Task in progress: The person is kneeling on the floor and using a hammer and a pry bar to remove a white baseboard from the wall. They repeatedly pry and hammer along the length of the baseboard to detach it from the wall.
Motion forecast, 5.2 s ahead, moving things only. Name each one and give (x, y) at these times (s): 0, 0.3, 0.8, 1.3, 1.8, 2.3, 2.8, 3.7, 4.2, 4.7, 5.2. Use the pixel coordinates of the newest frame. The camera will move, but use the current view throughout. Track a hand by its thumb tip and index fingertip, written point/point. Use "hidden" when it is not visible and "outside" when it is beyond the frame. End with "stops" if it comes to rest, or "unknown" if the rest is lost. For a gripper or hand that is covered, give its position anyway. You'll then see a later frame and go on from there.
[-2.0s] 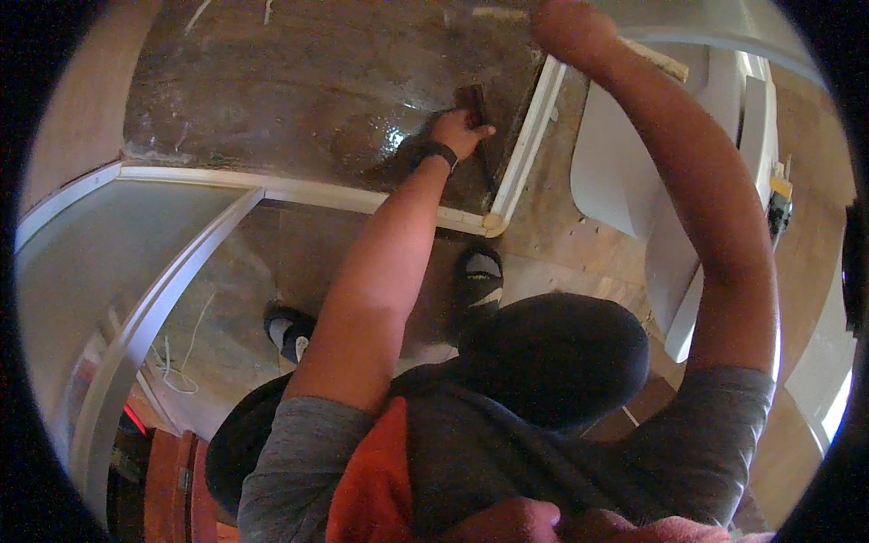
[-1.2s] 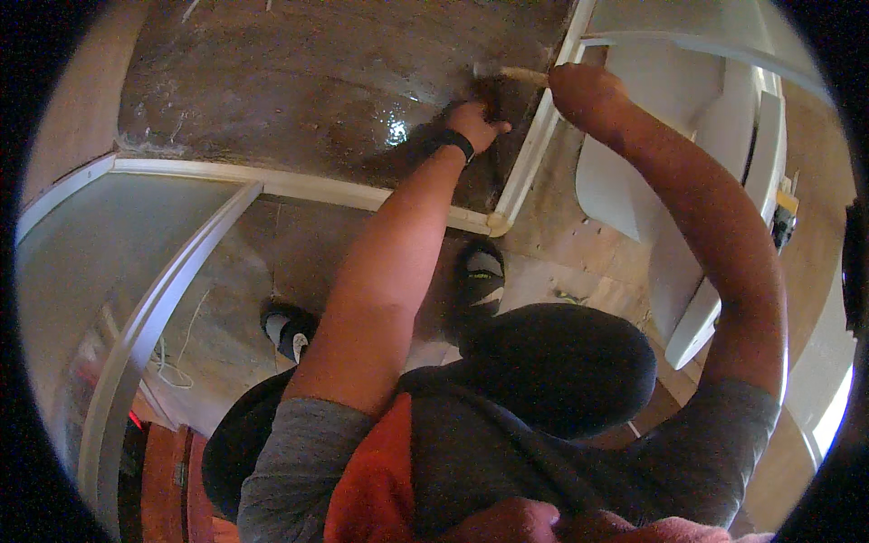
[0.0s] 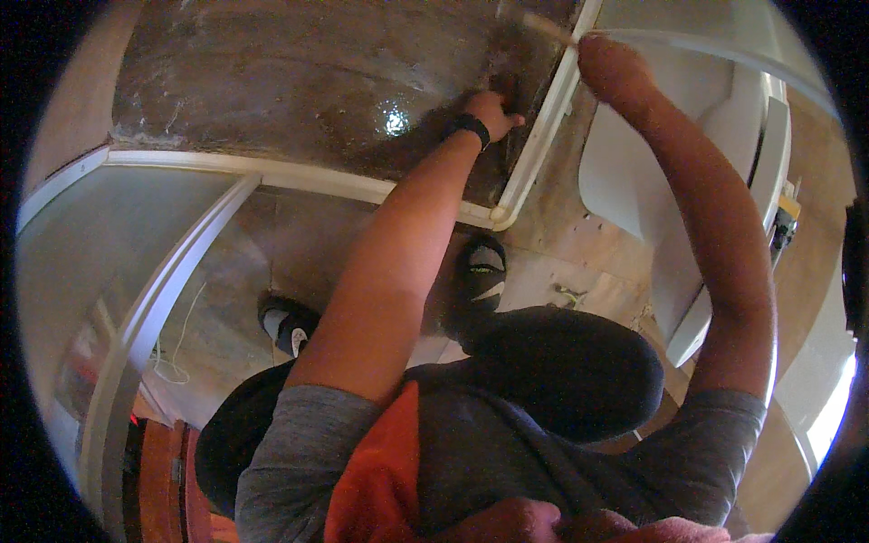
hammer with pale wooden handle: (559, 34) (576, 29) (563, 45) (565, 69) (574, 65) (595, 26) (586, 23) (568, 79) (573, 42) (566, 83) (573, 51)
large brown-handled screwdriver: (511, 106) (511, 111) (517, 115) (515, 111) (522, 110) (518, 113) (522, 116) stops
left hand: (524, 121)/(502, 106) (524, 123)/(504, 105) (530, 122)/(507, 108) (532, 122)/(511, 109) (532, 125)/(512, 113) (525, 120)/(514, 105) (526, 119)/(513, 114) (532, 124)/(522, 113) (532, 123)/(522, 114) (529, 126)/(528, 100) (527, 125)/(521, 113)
right hand: (592, 63)/(594, 58) (598, 59)/(599, 56) (595, 77)/(595, 73) (601, 77)/(600, 70) (600, 84)/(605, 81) (614, 47)/(617, 44) (606, 47)/(604, 43) (601, 78)/(598, 73) (609, 65)/(606, 57) (608, 83)/(606, 79) (612, 70)/(608, 64)

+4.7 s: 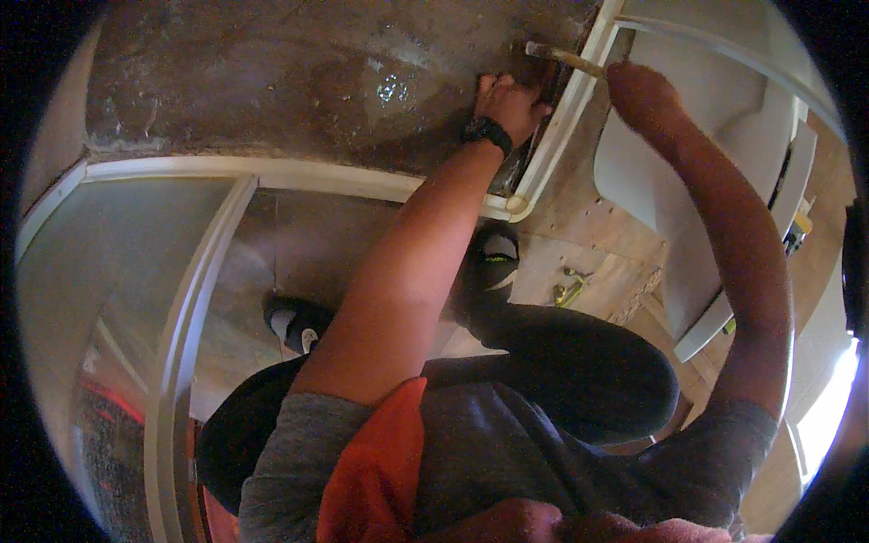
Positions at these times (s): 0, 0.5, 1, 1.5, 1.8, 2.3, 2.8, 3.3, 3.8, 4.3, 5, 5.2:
hammer with pale wooden handle: (587, 67) (596, 33) (591, 72) (609, 47) (612, 54) (611, 79) (625, 59) (611, 89) (596, 187) (575, 206) (609, 244) (609, 244)
large brown-handled screwdriver: (546, 98) (541, 97) (548, 101) (545, 99) (545, 101) (549, 103) (553, 99) (556, 94) (513, 86) (494, 106) (536, 142) (537, 146)
left hand: (545, 109)/(543, 81) (543, 108)/(535, 93) (545, 112)/(544, 89) (545, 111)/(535, 95) (548, 114)/(540, 93) (549, 119)/(543, 92) (550, 120)/(546, 93) (563, 114)/(540, 93) (523, 108)/(496, 85) (520, 82)/(502, 84) (498, 171)/(487, 165) (496, 173)/(486, 166)
right hand: (632, 70)/(629, 65) (637, 58)/(632, 50) (630, 79)/(627, 73) (640, 79)/(640, 74) (642, 87)/(641, 83) (642, 92)/(642, 86) (647, 90)/(647, 87) (635, 123)/(639, 116) (592, 219)/(604, 216) (566, 207)/(583, 194) (530, 163)/(527, 173) (530, 166)/(524, 171)

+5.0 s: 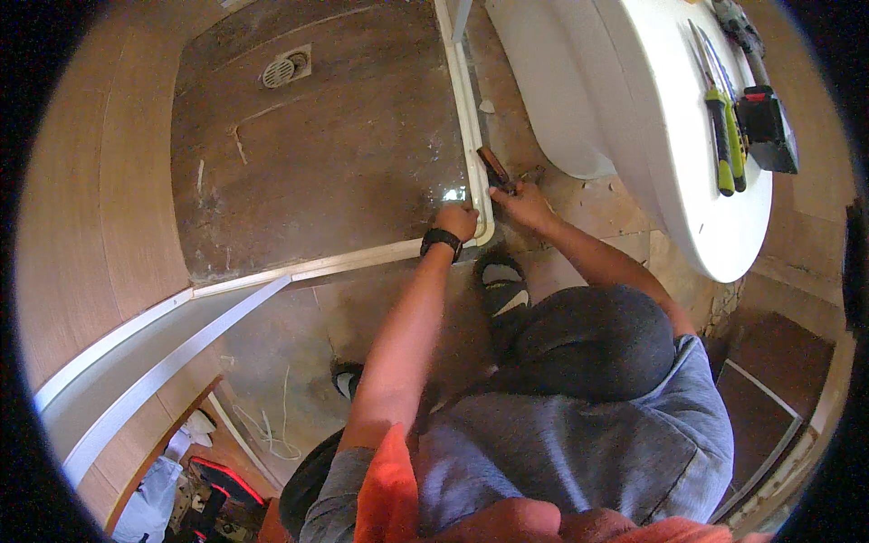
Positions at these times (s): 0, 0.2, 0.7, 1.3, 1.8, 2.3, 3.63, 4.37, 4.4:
hammer with pale wooden handle: (546, 204) (546, 204) (546, 204) (546, 204) (546, 204) (546, 204) (493, 215) (494, 210) (492, 220)
large brown-handled screwdriver: (497, 172) (502, 175) (497, 181) (482, 180) (481, 183) (549, 251) (540, 298) stops
left hand: (477, 213)/(472, 214) (479, 216)/(473, 215) (478, 217)/(472, 219) (488, 248)/(471, 227) (487, 248)/(470, 225) (468, 249)/(460, 227) (443, 241)/(442, 231) stops
right hand: (492, 192)/(505, 202) (492, 194)/(501, 202) (486, 211)/(497, 210) (484, 212)/(491, 193) (484, 213)/(492, 188) (546, 255)/(559, 243) (502, 209)/(533, 215) (495, 209)/(525, 210) (498, 215)/(528, 214)

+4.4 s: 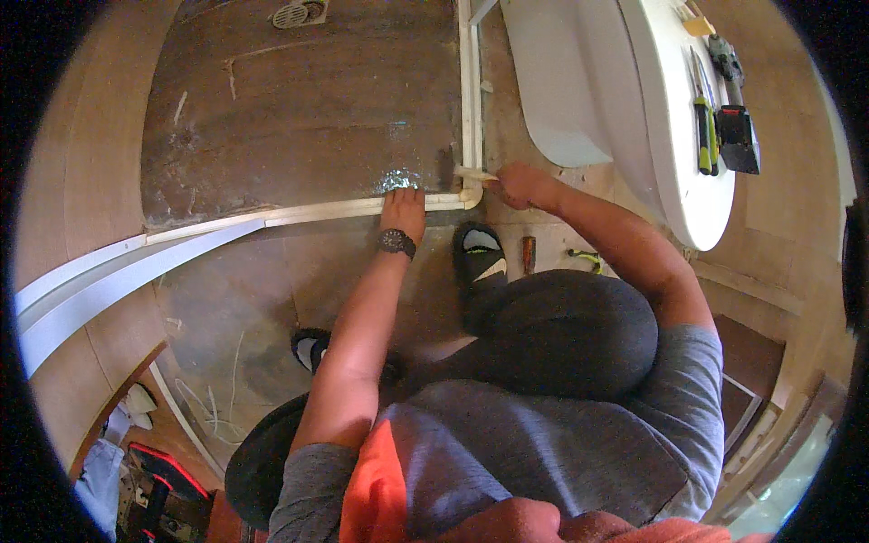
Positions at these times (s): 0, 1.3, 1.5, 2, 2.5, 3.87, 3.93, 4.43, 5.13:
hammer with pale wooden handle: (483, 176) (472, 166) (479, 174) (475, 163) (483, 175) (565, 245) (574, 252) (555, 295) (565, 318)
left hand: (415, 206)/(413, 200) (413, 203)/(413, 196) (414, 201)/(414, 194) (413, 201)/(413, 194) (414, 204)/(413, 198) (406, 210)/(405, 199) (412, 206)/(411, 195) (390, 205)/(391, 185) (352, 220)/(358, 213)
right hand: (480, 179)/(505, 184) (480, 174)/(499, 175) (483, 177)/(500, 177) (479, 175)/(501, 175) (483, 185)/(501, 184) (564, 249)/(573, 253) (577, 265)/(586, 268) (554, 311)/(560, 307) (692, 59)/(691, 57)

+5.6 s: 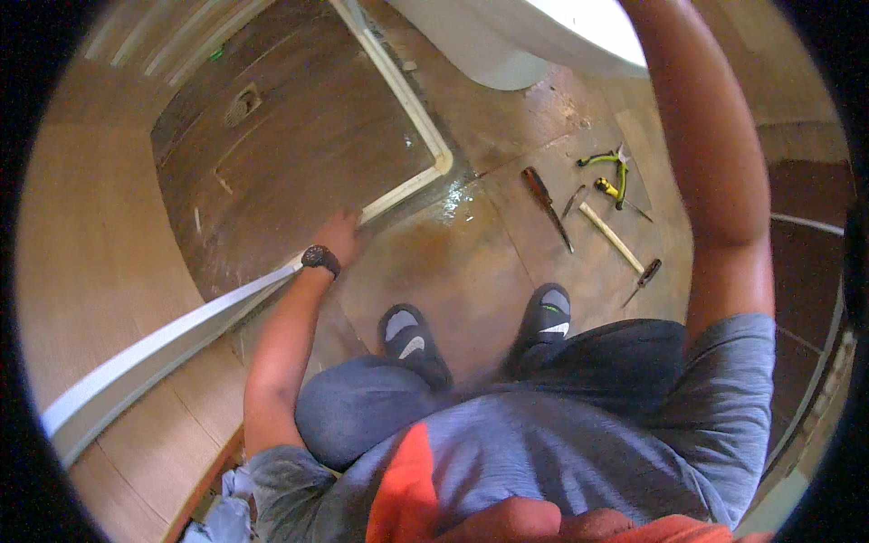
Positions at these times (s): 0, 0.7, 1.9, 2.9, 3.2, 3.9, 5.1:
yellow and black utility knife: hidden (469, 204) (392, 110) (424, 166) (426, 169) (410, 225) (428, 220)
left hand: (363, 237)/(357, 214) (380, 221)/(372, 195) (376, 222)/(372, 201) (374, 219)/(369, 195) (377, 222)/(372, 196) (378, 218)/(374, 196) (363, 206)/(361, 188)
right hand: outside (472, 205)/(470, 173) (412, 117)/(408, 116) (445, 176)/(445, 173) (445, 175)/(443, 175) (431, 231)/(433, 222) (430, 237)/(437, 233)

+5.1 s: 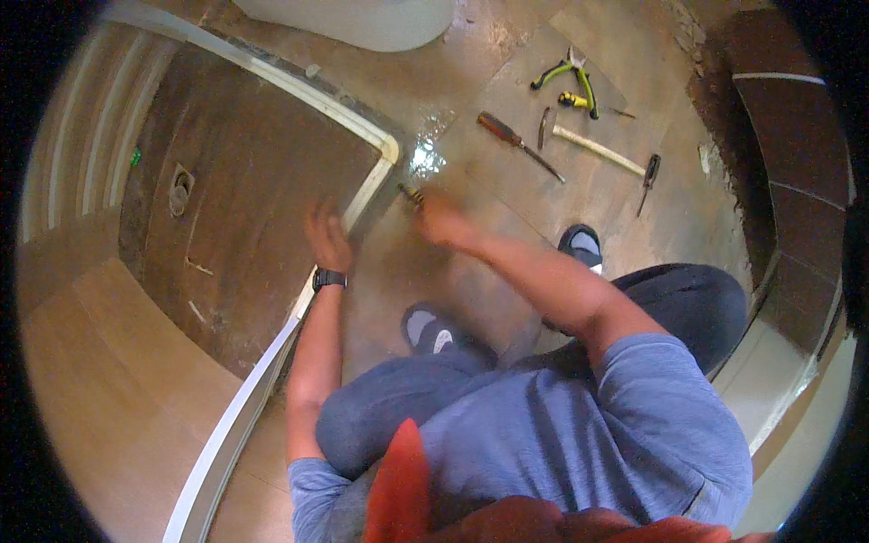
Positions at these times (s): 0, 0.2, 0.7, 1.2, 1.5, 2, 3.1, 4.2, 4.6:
yellow and black utility knife: (413, 198) (425, 124) (311, 76) (293, 75) (319, 89) (403, 141) (407, 108) (323, 108) (344, 118)
left hand: (338, 218)/(328, 202) (341, 212)/(320, 201) (345, 214)/(321, 205) (345, 217)/(325, 207) (345, 215)/(326, 202) (339, 214)/(320, 202) (351, 212)/(329, 201) (355, 196)/(332, 192) (358, 196)/(330, 192)
right hand: (419, 219)/(424, 211) (438, 139)/(439, 130) (326, 82)/(329, 80) (314, 91)/(314, 91) (341, 108)/(340, 108) (422, 149)/(422, 144) (411, 110)/(418, 101) (330, 105)/(326, 100) (357, 122)/(351, 115)

